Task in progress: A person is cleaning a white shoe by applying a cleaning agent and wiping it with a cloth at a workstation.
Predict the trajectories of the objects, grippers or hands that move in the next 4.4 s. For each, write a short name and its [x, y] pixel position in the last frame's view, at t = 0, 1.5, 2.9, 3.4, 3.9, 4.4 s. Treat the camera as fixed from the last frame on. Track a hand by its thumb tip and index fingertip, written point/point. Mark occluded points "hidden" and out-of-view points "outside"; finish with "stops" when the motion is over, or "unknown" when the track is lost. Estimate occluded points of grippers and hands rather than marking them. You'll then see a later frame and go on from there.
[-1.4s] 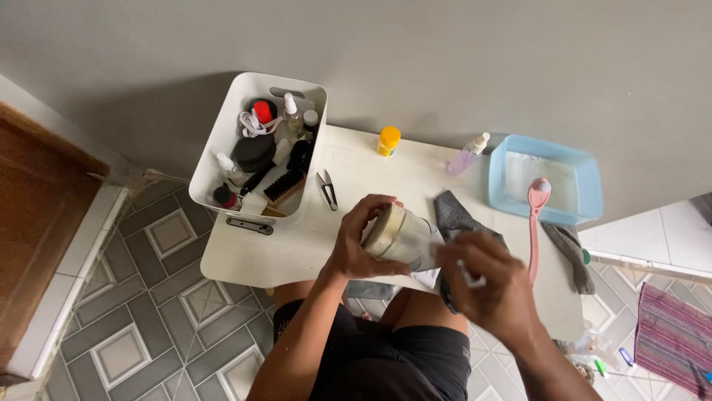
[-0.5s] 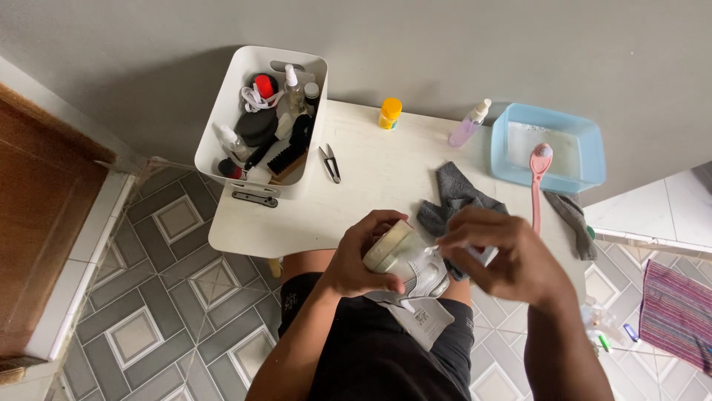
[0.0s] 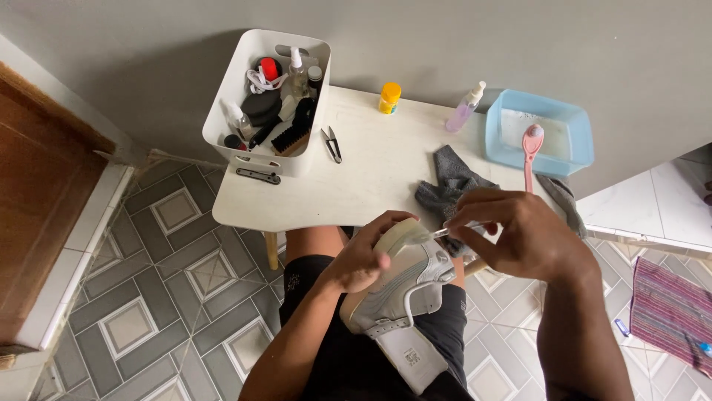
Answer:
white sneaker: [398, 285] [395, 262] [363, 257] [388, 239] [393, 238] [378, 234]
clear toothbrush: [456, 229] [443, 217] [398, 245] [419, 217] [434, 230] [415, 229]
left hand: [379, 264]/[417, 223] [390, 214]/[415, 217] [332, 211]/[377, 216] [369, 178]/[411, 192] [385, 174]/[423, 198] [368, 179]/[410, 199]
right hand: [459, 233]/[448, 237] [436, 226]/[422, 227] [402, 251]/[400, 251] [422, 224]/[422, 226] [437, 237]/[435, 241] [419, 237]/[419, 240]

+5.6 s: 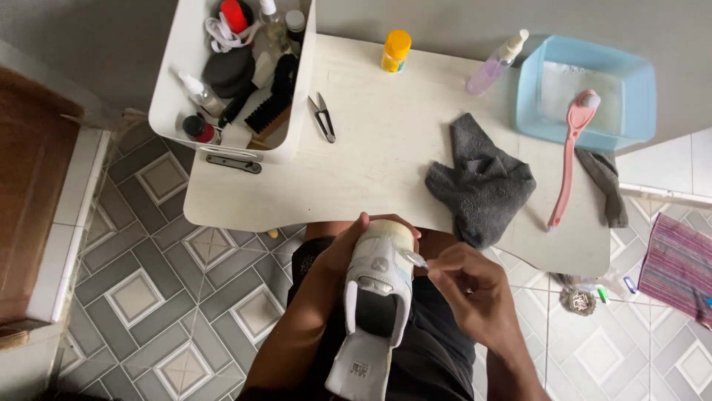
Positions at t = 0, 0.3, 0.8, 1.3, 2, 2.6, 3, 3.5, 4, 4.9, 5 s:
white sneaker: [377, 286] [373, 284] [383, 283] [390, 271] [386, 257] [381, 253] [382, 265] [390, 271] [392, 271] [388, 262] [390, 262]
clear toothbrush: [426, 265] [432, 254] [443, 246] [424, 239] [447, 259] [418, 239] [415, 253] [426, 249] [433, 253] [445, 261] hidden
left hand: [360, 215]/[415, 234] [353, 216]/[410, 236] [374, 226]/[411, 229] [378, 270]/[395, 222] [389, 295]/[387, 212] [377, 293]/[375, 213] [373, 307]/[376, 225] [382, 313]/[382, 233] [387, 307]/[388, 229] [377, 282]/[384, 214] [365, 269]/[388, 215]
right hand: [432, 272]/[427, 276] [441, 261]/[435, 262] [454, 253]/[450, 259] [432, 245]/[432, 253] [426, 249]/[418, 250] [421, 238]/[423, 250] [422, 255]/[417, 264] [428, 252]/[428, 260] [419, 274]/[419, 282] [424, 253]/[423, 257] [413, 268]/[411, 267]

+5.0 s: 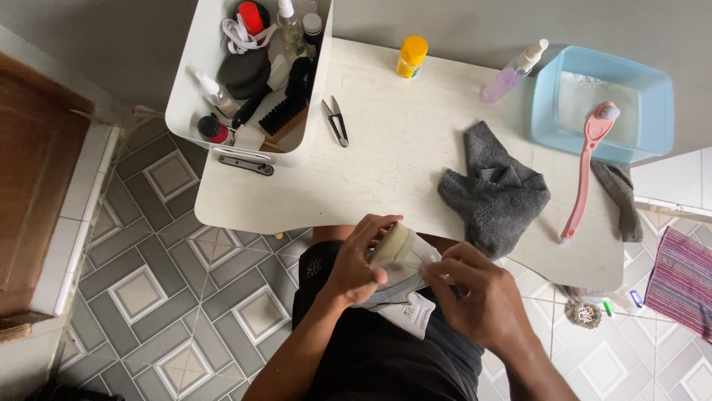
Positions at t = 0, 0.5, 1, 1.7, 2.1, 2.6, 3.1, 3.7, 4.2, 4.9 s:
white sneaker: [402, 270] [401, 258] [401, 260] [402, 260] [402, 265] [389, 281] [372, 319] [399, 291] [405, 271] [393, 277]
clear toothbrush: hidden hidden hidden hidden hidden hidden [411, 302] [425, 272] [462, 289] [543, 218]
left hand: [378, 276]/[400, 222] [369, 252]/[403, 213] [373, 250]/[401, 212] [370, 255]/[397, 210] [377, 264]/[399, 213] [376, 305]/[383, 240] [359, 355]/[356, 284] [363, 310]/[390, 244] [372, 279]/[400, 221] [352, 279]/[383, 225]
right hand: [425, 276]/[423, 276] [418, 271]/[416, 273] [424, 272]/[422, 274] [421, 271]/[418, 273] [436, 261]/[427, 267] [409, 290]/[406, 292] [399, 307]/[396, 313] [433, 274]/[431, 277] [436, 275]/[432, 283] [531, 232]/[525, 210]

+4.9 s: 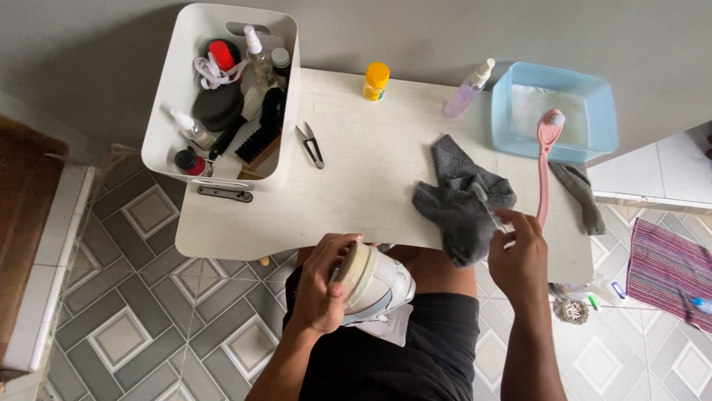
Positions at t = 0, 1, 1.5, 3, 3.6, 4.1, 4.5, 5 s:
white sneaker: [373, 286] [367, 290] [434, 342] [371, 325] [361, 305] [361, 310] [360, 315] [406, 283]
clear toothbrush: [494, 216] [398, 181] stops
dark gray cleaning cloth: [463, 200] [469, 209] [463, 264] [353, 280] [246, 223] [381, 283] [353, 265] [327, 287]
left hand: [332, 292]/[360, 239] [317, 294]/[354, 245] [389, 274]/[418, 211] [346, 300]/[337, 261] [218, 266]/[199, 249] [370, 295]/[366, 268] [334, 262]/[341, 245] [249, 322]/[306, 270]
right hand: [502, 234]/[494, 214] [470, 237]/[481, 212] [465, 319]/[462, 213] [357, 339]/[364, 321] [352, 337]/[351, 327] [360, 321]/[363, 301] [348, 343]/[335, 319] [393, 314]/[389, 293]

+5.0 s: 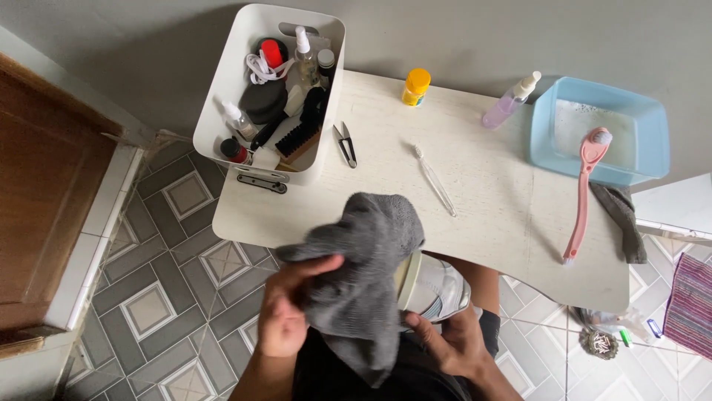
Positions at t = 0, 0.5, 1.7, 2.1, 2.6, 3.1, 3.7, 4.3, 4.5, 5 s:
white sneaker: [429, 287] [443, 290] [439, 305] [444, 308] [465, 322] [501, 308] [492, 289] [472, 314] [493, 325] [503, 312]
dark gray cleaning cloth: [356, 278] [410, 267] [417, 253] [397, 255] [422, 291] [416, 296] [425, 255] [443, 267] [477, 245] [489, 188]
left hand: [280, 303]/[336, 261] [425, 307]/[421, 247] [433, 252]/[429, 228] [398, 228]/[417, 231] [435, 275]/[451, 267] [429, 292]/[437, 296] [422, 278]/[421, 231] [449, 251]/[455, 248] [493, 224]/[498, 205] [490, 249]/[486, 205]
right hand: [414, 316]/[412, 296] [424, 315]/[412, 290] [420, 328]/[425, 324] [436, 338]/[435, 331] [436, 340]/[438, 322] [514, 331]/[522, 306] [460, 311]/[460, 291] [451, 346]/[471, 298] [487, 356]/[516, 316] [508, 337]/[506, 310]

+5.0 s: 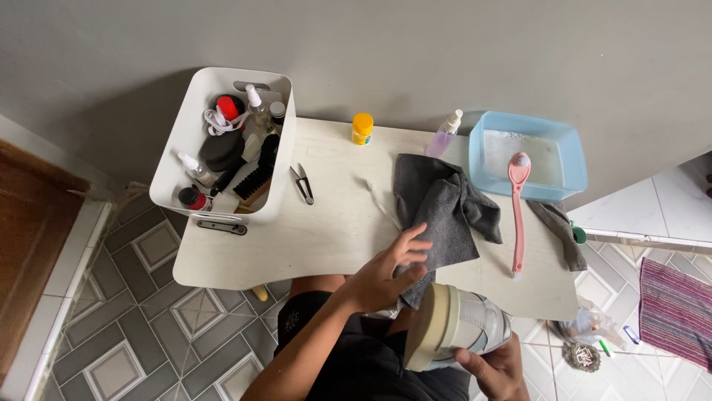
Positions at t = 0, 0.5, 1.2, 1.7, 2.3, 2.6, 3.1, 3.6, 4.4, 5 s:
white sneaker: [454, 326] [389, 330] [359, 317] [349, 305] [354, 288] [338, 278] [354, 277] [329, 256] [334, 258] [375, 207]
clear toothbrush: [382, 206] [382, 206] [382, 206] [382, 206] [382, 206] [382, 206] [382, 206] [382, 206] [388, 206] [451, 215]
left hand: [424, 266]/[426, 226] [315, 290]/[379, 296] [270, 313]/[346, 284] [283, 309]/[333, 305] [303, 311]/[346, 291] [304, 327]/[337, 313] [309, 300]/[342, 274] [292, 291]/[308, 259] [300, 280]/[303, 272] [342, 217]/[339, 214]
right hand: [459, 350]/[457, 324] [424, 336]/[415, 307] [439, 290]/[401, 268] [420, 264]/[381, 247] [428, 249]/[401, 252] [435, 258]/[426, 256] [425, 279]/[419, 260] [402, 285]/[405, 265] [397, 223]/[397, 216] [442, 228]/[432, 225]

